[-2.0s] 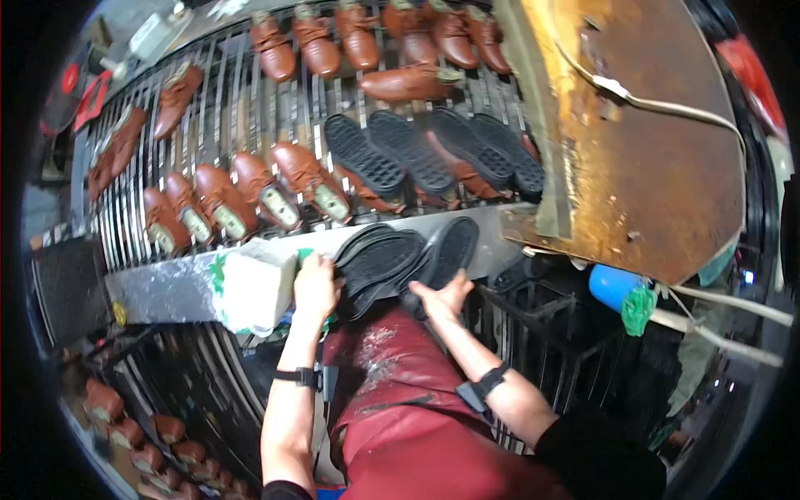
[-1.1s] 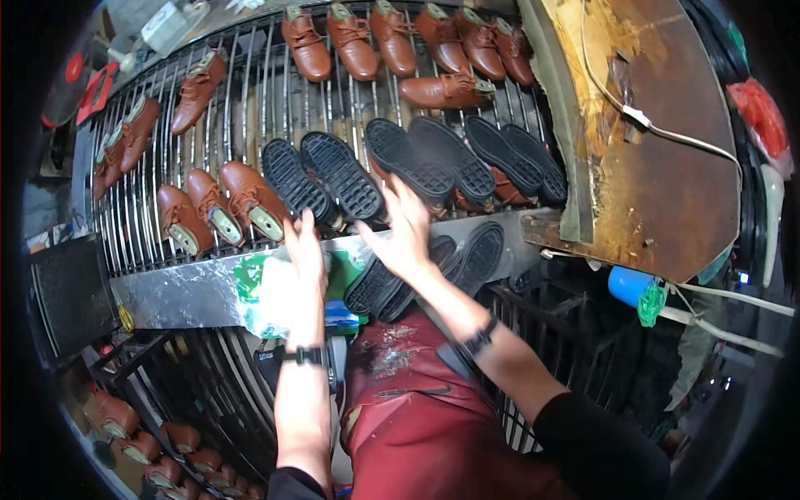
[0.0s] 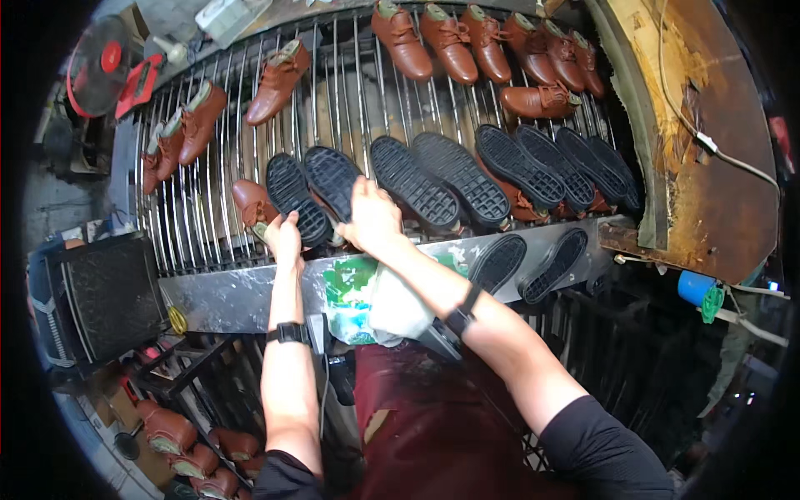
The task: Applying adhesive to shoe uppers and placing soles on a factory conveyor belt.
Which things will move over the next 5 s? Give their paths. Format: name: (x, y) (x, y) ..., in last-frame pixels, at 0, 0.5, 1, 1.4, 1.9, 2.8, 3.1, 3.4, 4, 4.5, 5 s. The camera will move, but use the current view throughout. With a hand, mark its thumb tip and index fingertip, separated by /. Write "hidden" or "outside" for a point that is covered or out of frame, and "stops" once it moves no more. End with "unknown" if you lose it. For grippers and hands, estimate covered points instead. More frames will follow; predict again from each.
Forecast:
black rubber sole: (335, 181) (363, 193) (363, 193) (363, 193) (363, 193) (389, 194) (392, 190) hidden hidden hidden hidden
black rubber sole: (498, 264) (498, 264) (560, 264) (571, 263) stops
black rubber sole: (555, 265) (555, 265) (590, 308) (494, 255) (255, 210) (276, 208) stops
white glue brush with black bristles: hidden hidden hidden hidden hidden (394, 334) (394, 334) (394, 334) (394, 334) (394, 330) (414, 363)
brown leather shoe upper: hidden hidden hidden hidden hidden hidden hidden hidden (242, 439) (277, 391) (313, 362)
left hand: (289, 209)/(288, 208) (472, 306)/(468, 292) (543, 306)/(549, 258) (445, 313)/(447, 310) (269, 307)/(272, 306) (307, 347)/(309, 346) (313, 338)/(314, 337) (314, 345)/(311, 342) (240, 455)/(226, 446) (262, 399)/(259, 377) (307, 355)/(291, 363)
right hand: (343, 230)/(368, 178) (546, 295)/(566, 302) (556, 339)/(582, 326) (479, 343)/(502, 297) (271, 241)/(281, 213) (342, 173)/(347, 165) (361, 173)/(367, 163) (349, 227)/(347, 200) (399, 353)/(412, 348) (394, 330)/(394, 331) (410, 360)/(414, 363)

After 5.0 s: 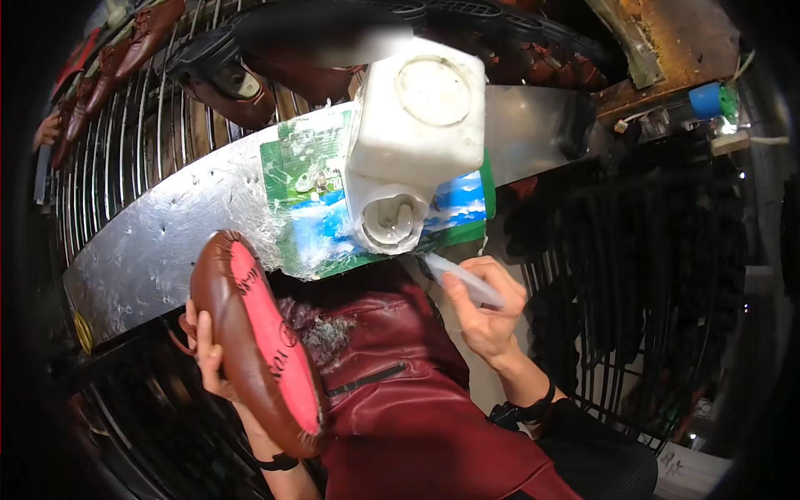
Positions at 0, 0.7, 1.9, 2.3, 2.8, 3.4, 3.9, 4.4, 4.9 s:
white glue brush with black bristles: (460, 279) (294, 244) (345, 360) (372, 439) (299, 234) (418, 237) (380, 300) (377, 395) (402, 438)
brown leather shoe upper: (256, 340) (267, 335) (271, 340) (267, 332) (199, 217) (270, 312) (291, 331) (258, 317) (254, 332)
left hand: (243, 330)/(211, 345) (251, 340)/(241, 340) (250, 329)/(230, 317) (229, 313)/(208, 280) (223, 277)/(185, 196) (252, 358)/(227, 304) (260, 381)/(249, 318) (219, 333)/(224, 292) (210, 344)/(223, 310)
right hand: (450, 275)/(459, 279) (281, 239)/(284, 242) (336, 369)/(333, 365) (362, 456)/(346, 438) (295, 270)/(275, 235) (411, 227)/(409, 231) (384, 290)/(376, 294) (370, 408)/(365, 396) (394, 452)/(371, 450)

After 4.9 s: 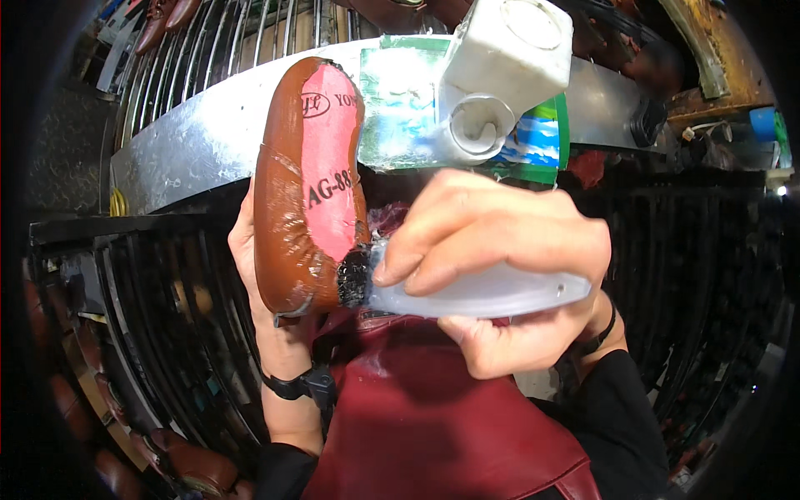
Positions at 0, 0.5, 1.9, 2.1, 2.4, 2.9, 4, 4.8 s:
white glue brush with black bristles: (462, 285) (410, 163) (514, 146) (512, 144) (486, 143) (359, 106) (426, 268) (516, 131)
brown leather shoe upper: (310, 187) (302, 147) outside stops
brown leather shoe upper: hidden hidden (196, 449) (205, 342) (294, 221) (302, 213) (315, 195) (266, 91)
left hand: (258, 187)/(285, 157) (254, 138)/(264, 120) (173, 437)/(163, 426) (206, 371)/(191, 349) (273, 235)/(248, 207) (303, 223)/(289, 209) (309, 179)/(281, 133) (259, 152)/(235, 103)
right hand: (445, 311)/(423, 282) (437, 140)/(426, 156) (508, 140)/(514, 132) (502, 136)/(507, 133) (501, 129)/(487, 138) (345, 96)/(346, 107) (404, 292)/(401, 257) (511, 123)/(507, 120)

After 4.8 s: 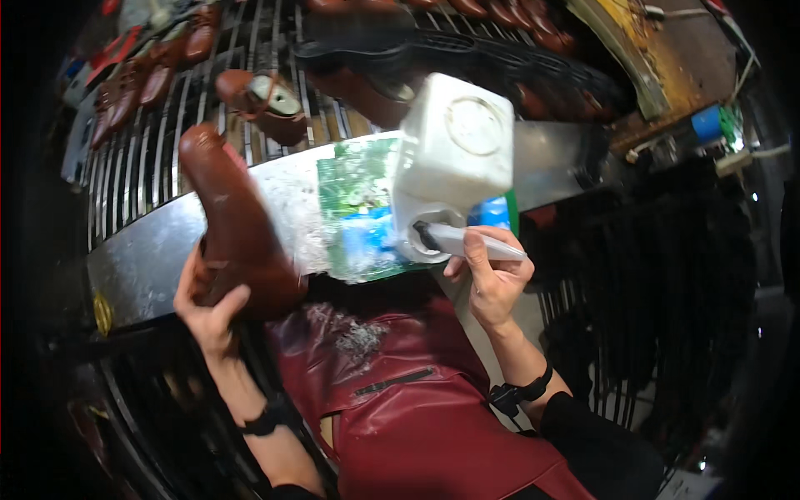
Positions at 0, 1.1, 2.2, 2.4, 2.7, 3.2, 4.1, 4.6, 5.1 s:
white glue brush with black bristles: (469, 242) (402, 388) (446, 391) (454, 377) (410, 263) (417, 252) (428, 250) (461, 248) (440, 253)
brown leather shoe upper: (240, 225) (312, 324) (312, 336) (315, 327) (302, 316) (220, 154) (251, 117) stops
brown leather shoe upper: hidden hidden hidden hidden hidden hidden outside outside (245, 419)
left hand: (248, 289)/(213, 236) (271, 340)/(283, 305) (254, 330)/(282, 303) (264, 326)/(290, 298) (268, 314)/(290, 290) (200, 143)/(192, 142) outside outside (229, 433)/(231, 417)
right hand: (464, 237)/(460, 233) (395, 392)/(392, 387) (439, 405)/(419, 395) (450, 389)/(428, 385) (416, 268)/(396, 251) (433, 239)/(415, 251) (446, 238)/(433, 233) (449, 246)/(451, 240) (459, 234)/(443, 247)

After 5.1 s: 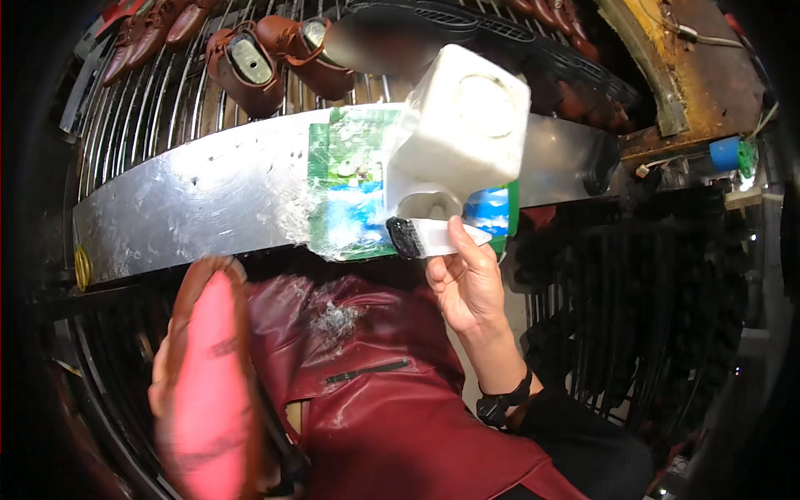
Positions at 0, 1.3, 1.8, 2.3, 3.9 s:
white glue brush with black bristles: (438, 236) (358, 430) (372, 412) (318, 276) (383, 396)
brown leather shoe upper: (210, 381) (275, 320) (281, 317) (221, 224) (277, 292)
left hand: (193, 393)/(196, 378) (260, 311)/(250, 307) (259, 298)/(242, 275) (245, 263)/(218, 197) (238, 303)/(248, 263)
right hand: (462, 218)/(441, 230) (358, 442)/(348, 432) (363, 428)/(354, 409) (323, 302)/(283, 269) (370, 396)/(372, 385)

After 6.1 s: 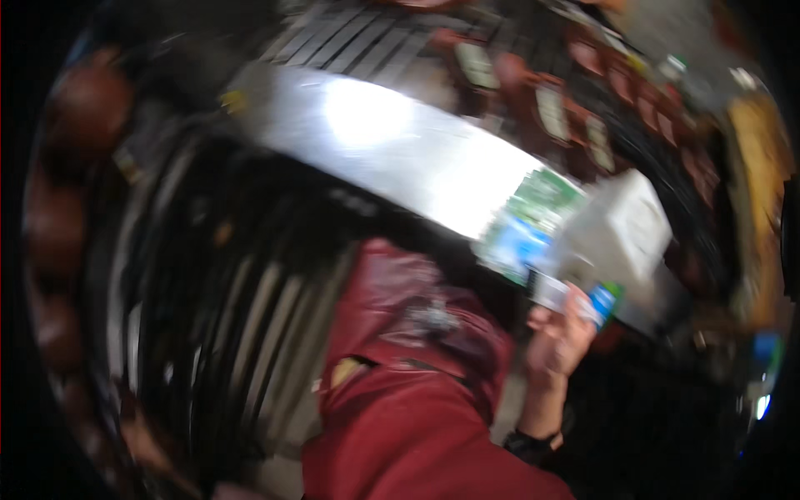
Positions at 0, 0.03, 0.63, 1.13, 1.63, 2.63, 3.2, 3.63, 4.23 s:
white glue brush with black bristles: (560, 295) (568, 299) (575, 297) (504, 282) (500, 226) (527, 367) (556, 257) (574, 297) (516, 329)
brown leather shoe upper: hidden hidden (193, 337) (407, 269) (407, 271) (433, 263) (435, 142) (421, 261) (433, 283)
left hand: (131, 399)/(125, 399) (132, 401)/(123, 396) (261, 257)/(261, 247) (397, 276)/(402, 267) (397, 269)/(400, 259) (424, 237)/(439, 198) (418, 203)/(415, 136) (389, 285)/(387, 236) (385, 279)/(414, 252)
right hand: (579, 294)/(572, 286) (579, 295)/(573, 289) (578, 287)/(572, 287) (509, 281)/(506, 271) (495, 218)/(490, 221) (506, 381)/(518, 356) (558, 257)/(558, 251) (585, 289)/(573, 289) (517, 326)/(511, 323)

